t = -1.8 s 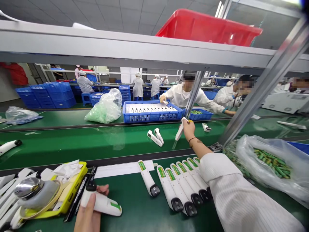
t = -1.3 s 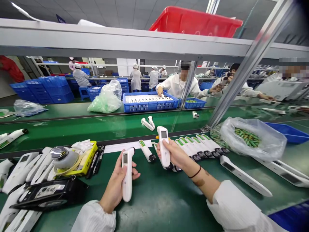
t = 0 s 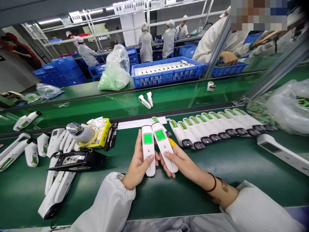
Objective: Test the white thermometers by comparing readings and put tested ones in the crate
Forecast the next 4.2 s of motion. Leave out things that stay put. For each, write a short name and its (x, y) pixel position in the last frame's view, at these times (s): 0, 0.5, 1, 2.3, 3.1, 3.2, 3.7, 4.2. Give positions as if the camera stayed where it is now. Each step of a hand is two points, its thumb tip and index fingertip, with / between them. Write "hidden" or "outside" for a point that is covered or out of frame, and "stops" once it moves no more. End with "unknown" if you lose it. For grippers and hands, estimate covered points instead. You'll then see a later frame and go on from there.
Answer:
white thermometer: (148, 150) (149, 150) (153, 151) (141, 151) (148, 152) (148, 152) (150, 152) (148, 150)
white thermometer: (165, 148) (164, 148) (167, 146) (154, 150) (160, 150) stops
left hand: (154, 154)/(140, 131) (152, 154)/(139, 131) (154, 154)/(141, 133) (153, 153)/(132, 133) (159, 155)/(138, 133) (158, 155)/(138, 133) (152, 154)/(139, 133) (148, 151)/(135, 132)
right hand: (163, 152)/(160, 151) (164, 153)/(162, 159) (163, 151)/(162, 150) (152, 163)/(157, 171) (148, 174)/(152, 172) (148, 174)/(151, 172) (155, 171)/(149, 164) (158, 155)/(158, 163)

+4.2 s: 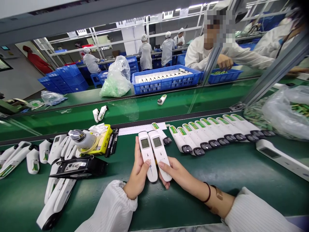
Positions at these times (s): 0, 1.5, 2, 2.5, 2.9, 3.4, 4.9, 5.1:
white thermometer: (147, 156) (156, 98) (143, 102) stops
white thermometer: (160, 155) (161, 94) (150, 101) stops
white thermometer: (160, 131) hidden hidden (149, 140) (132, 145) (143, 155) (150, 154) (153, 155)
white thermometer: (162, 99) (162, 99) (102, 90) hidden hidden (168, 171) (165, 153) (167, 152)
right hand: (158, 161)/(158, 169) (160, 102)/(162, 99) (137, 106)/(135, 102) (152, 82)/(151, 88) (157, 127)/(160, 130) (162, 148)/(164, 155) (165, 155)/(164, 162) (164, 156)/(164, 160)

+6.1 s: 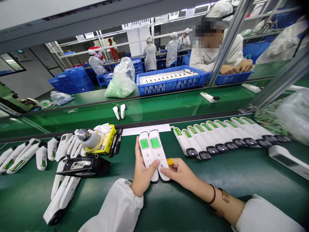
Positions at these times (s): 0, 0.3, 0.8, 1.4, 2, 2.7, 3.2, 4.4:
white thermometer: (148, 155) (147, 156) (151, 157) (153, 157) (155, 158) (152, 156) (152, 156) (180, 99)
white thermometer: (159, 155) (158, 155) (162, 157) (165, 156) (167, 156) (165, 156) (165, 156) (185, 95)
left hand: (158, 157)/(138, 138) (158, 157)/(137, 139) (163, 160)/(142, 139) (157, 159)/(142, 138) (155, 158)/(144, 139) (153, 156)/(142, 138) (153, 156)/(142, 138) (159, 110)/(156, 104)
right hand: (158, 171)/(160, 173) (158, 169)/(157, 173) (154, 176)/(160, 179) (156, 173)/(158, 176) (159, 176)/(154, 170) (164, 163)/(163, 168) (165, 161)/(160, 158) (184, 100)/(186, 100)

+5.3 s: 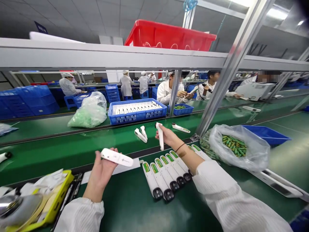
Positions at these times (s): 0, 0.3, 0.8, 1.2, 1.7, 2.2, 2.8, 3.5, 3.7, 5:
white thermometer: (116, 157) (108, 228) outside (112, 231) (113, 226) (113, 227) (104, 228) outside outside outside
white thermometer: (160, 136) (156, 208) (140, 222) (138, 210) (134, 209) (133, 209) (127, 207) (122, 213) (125, 213) (133, 210)
left hand: (101, 153)/(110, 149) (117, 190)/(120, 185) (118, 204)/(118, 185) (124, 211)/(113, 184) (124, 221)/(111, 187) (124, 222)/(110, 188) (121, 216)/(102, 187) (121, 218)/(100, 189) (123, 220)/(104, 189) (121, 218)/(108, 188)
right hand: (158, 124)/(156, 128) (154, 163)/(150, 171) (139, 198)/(140, 207) (135, 206)/(139, 207) (135, 211)/(131, 206) (135, 211)/(132, 205) (128, 219)/(127, 224) outside outside outside

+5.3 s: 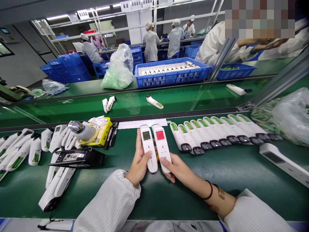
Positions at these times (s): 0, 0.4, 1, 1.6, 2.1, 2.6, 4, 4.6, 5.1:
white thermometer: (148, 149) (147, 148) (147, 149) (146, 150) (146, 150) (150, 143) (128, 106) stops
white thermometer: (162, 149) (160, 148) (160, 149) (156, 150) (157, 149) (163, 142) (166, 97) stops
white thermometer: (154, 102) (154, 102) (154, 102) (154, 102) (154, 102) (154, 102) (117, 92) (157, 140) (150, 153)
white thermometer: (238, 90) (238, 90) (238, 90) (238, 90) (238, 90) (238, 90) (205, 88) (197, 135) (182, 152)
left hand: (151, 149)/(138, 130) (149, 148)/(136, 129) (151, 149)/(136, 131) (157, 151)/(137, 132) (157, 151)/(137, 132) (160, 141)/(141, 126) (118, 91)/(116, 91) (157, 135)/(156, 134) (152, 142)/(144, 133)
right hand: (159, 158)/(159, 163) (159, 158)/(161, 163) (158, 162)/(158, 165) (154, 163)/(156, 166) (154, 161)/(158, 167) (159, 151)/(163, 158) (204, 77)/(202, 82) (182, 127)/(180, 132) (172, 140)/(171, 148)

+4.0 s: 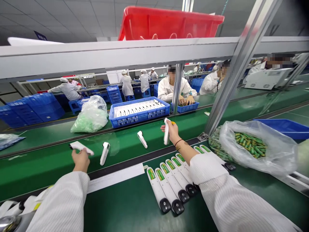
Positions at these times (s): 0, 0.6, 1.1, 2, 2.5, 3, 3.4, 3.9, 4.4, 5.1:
white thermometer: (82, 148) outside outside outside outside outside outside outside outside outside
white thermometer: (167, 131) outside outside outside outside outside outside outside outside outside
left hand: (85, 144)/(83, 143) (123, 213)/(125, 205) (119, 223)/(114, 199) outside/(110, 205) outside/(112, 206) outside/(97, 208) outside/(97, 208) outside/(102, 206) outside/(101, 205) outside/(105, 206)
right hand: (164, 122)/(164, 125) (146, 198)/(148, 199) (142, 212)/(144, 222) outside outside/(136, 229) outside outside outside outside outside

